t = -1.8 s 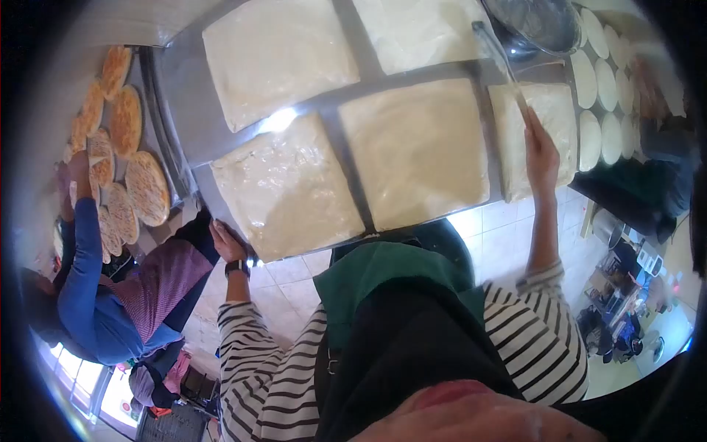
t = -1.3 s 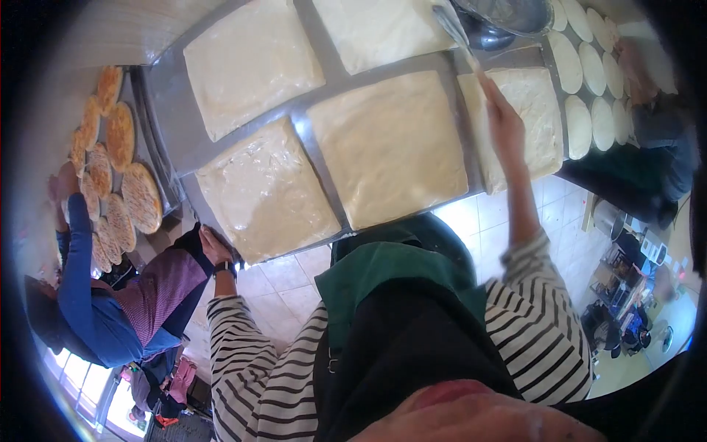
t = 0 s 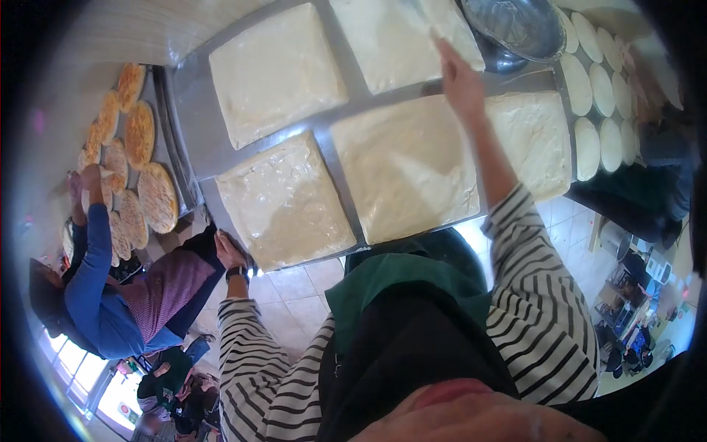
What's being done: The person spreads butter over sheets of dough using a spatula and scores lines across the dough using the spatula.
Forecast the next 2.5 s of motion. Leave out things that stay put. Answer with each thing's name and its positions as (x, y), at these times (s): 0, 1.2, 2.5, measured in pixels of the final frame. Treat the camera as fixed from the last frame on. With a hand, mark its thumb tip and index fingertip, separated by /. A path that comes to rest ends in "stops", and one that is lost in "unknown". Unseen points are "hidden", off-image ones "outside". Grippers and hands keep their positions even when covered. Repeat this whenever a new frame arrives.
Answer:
long-handled butter-coated spatula: (428, 24) (486, 107) (558, 188)
right hand: (434, 65)/(428, 43) (501, 156)/(502, 135) (551, 229)/(558, 215)

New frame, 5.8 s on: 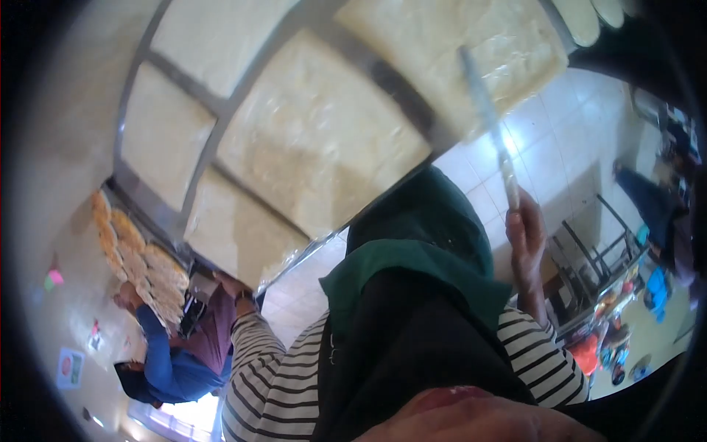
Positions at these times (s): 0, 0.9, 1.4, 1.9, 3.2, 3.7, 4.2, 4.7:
long-handled butter-coated spatula: (495, 133) (253, 226) (226, 241) (214, 251) (231, 260) (258, 264) (289, 273) (310, 277)
right hand: (510, 213)/(512, 188) (303, 272)/(288, 249) (270, 273)/(248, 258) (256, 272)/(233, 268) (270, 281)/(247, 277) (295, 290)/(273, 285) (321, 304)/(303, 297) (335, 312)/(323, 306)

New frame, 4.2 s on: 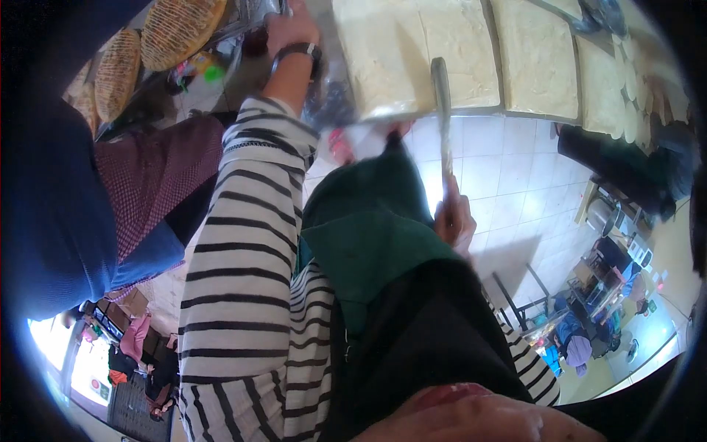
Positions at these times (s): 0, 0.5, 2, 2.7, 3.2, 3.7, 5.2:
long-handled butter-coated spatula: (446, 138) (486, 154) (477, 89) (446, 37) (444, 35) (442, 35) (450, 95)
right hand: (443, 203)/(456, 175) (462, 219)/(480, 198) (472, 166)/(488, 137) (458, 98)/(465, 73) (459, 97)/(465, 71) (458, 97)/(464, 72) (452, 163)/(462, 138)

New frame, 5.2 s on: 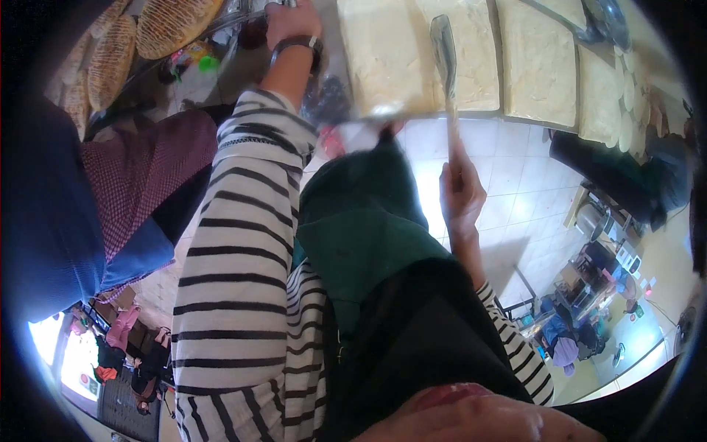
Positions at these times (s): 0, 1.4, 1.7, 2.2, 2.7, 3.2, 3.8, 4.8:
long-handled butter-coated spatula: (452, 97) (448, 179) (462, 158) (426, 48) (413, 31) (408, 24) (410, 48) (414, 123)
right hand: (450, 165)/(461, 141) (444, 240)/(456, 222) (449, 227)/(465, 212) (430, 125)/(443, 105) (419, 98)/(432, 76) (421, 89)/(426, 72) (417, 112)/(424, 94) (412, 195)/(424, 178)

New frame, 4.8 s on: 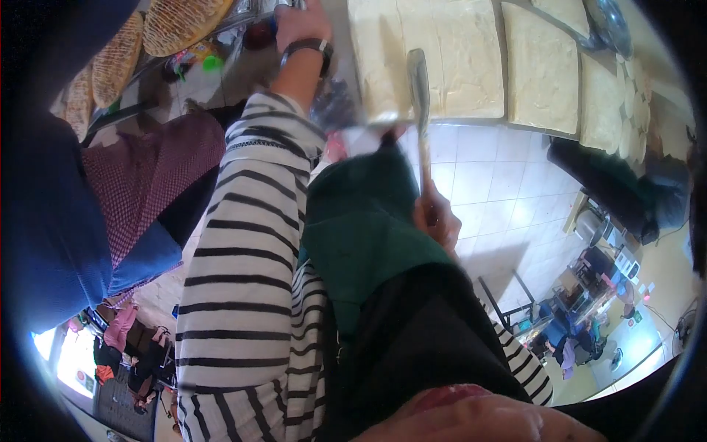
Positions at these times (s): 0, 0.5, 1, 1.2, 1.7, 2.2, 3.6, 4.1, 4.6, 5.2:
long-handled butter-coated spatula: (423, 130) (473, 191) (522, 175) (524, 172) (528, 164) (518, 157) (489, 44) (489, 73) (489, 111) (481, 178)
left hand: outside/(288, 13) (315, 6)/(291, 13) (364, 62)/(348, 46) (362, 63)/(345, 47) (355, 56)/(335, 40) (314, 45)/(304, 45) outside/(291, 16) stops
right hand: (419, 201)/(431, 184) (454, 241)/(470, 234) (483, 226)/(503, 218) (491, 220)/(510, 214) (496, 215)/(515, 206) (491, 210)/(508, 198) (492, 101)/(501, 80) (493, 137)/(502, 114) (488, 179)/(500, 156) (474, 233)/(486, 220)

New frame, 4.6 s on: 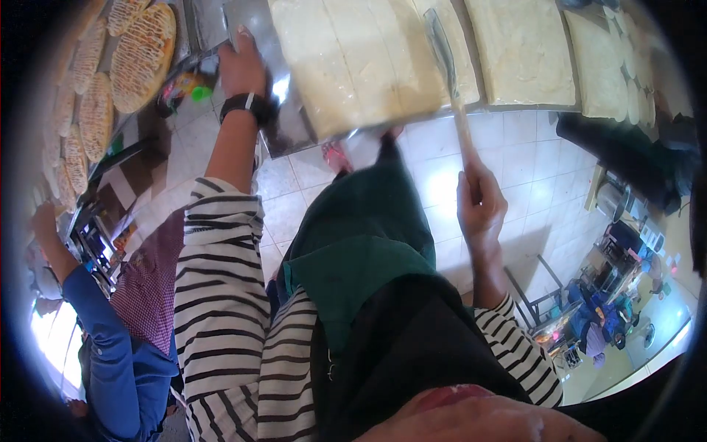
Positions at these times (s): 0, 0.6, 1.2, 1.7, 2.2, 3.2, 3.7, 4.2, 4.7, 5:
long-handled butter-coated spatula: (455, 97) (464, 175) (561, 141) (571, 83) (557, 38) (547, 44) (547, 78) (546, 126) (580, 108) (565, 53)
left hand: (242, 28)/(232, 47) (244, 28)/(229, 44) (254, 72)/(235, 73) (247, 98)/(244, 104) (244, 100)/(245, 109) (244, 101)/(239, 110) stops
right hand: (467, 177)/(475, 148) (464, 238)/(475, 223) (540, 207)/(554, 194) (567, 140)/(574, 127) (559, 93)/(566, 79) (549, 93)/(555, 77) (548, 138)/(555, 120) (548, 190)/(553, 176) (574, 176)/(581, 160) (578, 103)/(581, 78)

